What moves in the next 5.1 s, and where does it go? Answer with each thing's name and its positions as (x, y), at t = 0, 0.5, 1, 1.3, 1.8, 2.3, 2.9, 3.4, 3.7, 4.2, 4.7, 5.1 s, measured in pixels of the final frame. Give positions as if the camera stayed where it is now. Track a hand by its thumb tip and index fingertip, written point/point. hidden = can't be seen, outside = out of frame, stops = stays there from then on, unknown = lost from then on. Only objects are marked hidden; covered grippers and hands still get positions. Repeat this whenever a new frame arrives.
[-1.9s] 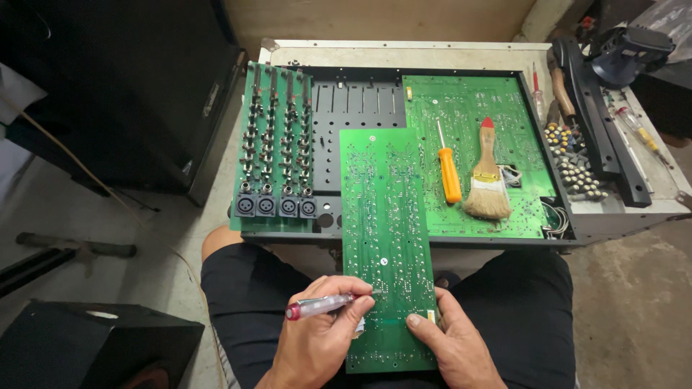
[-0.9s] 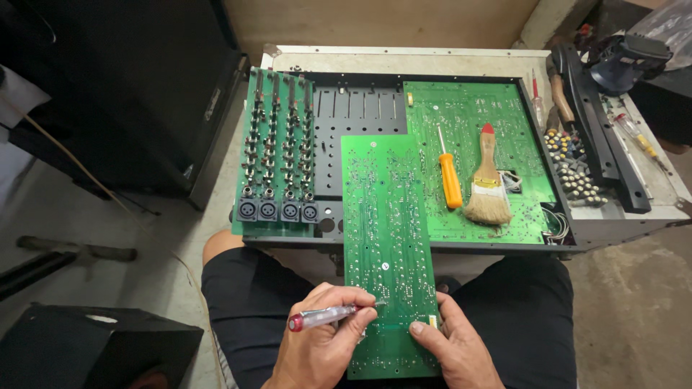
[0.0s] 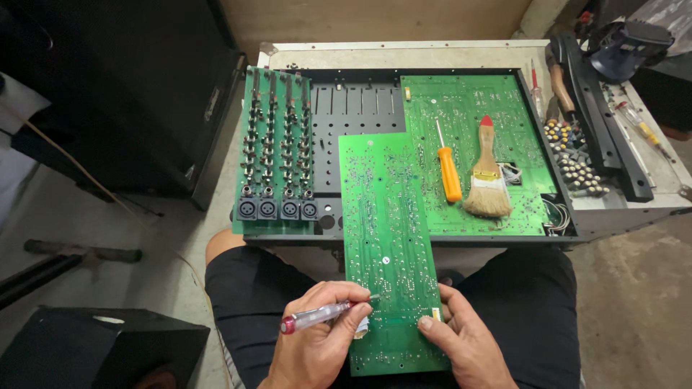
clear tester screwdriver with red cap: (328, 311) (338, 322) (358, 344) (374, 345) (363, 348) (364, 350) (353, 343) (331, 335) (345, 342) stops
left hand: (364, 308)/(361, 297) (373, 314)/(367, 301) (379, 321)/(373, 312) (390, 324)/(378, 316) (374, 323)/(375, 311) (369, 332)/(378, 315) (378, 316)/(374, 306) (370, 319)/(362, 309) (380, 320)/(367, 312) stops

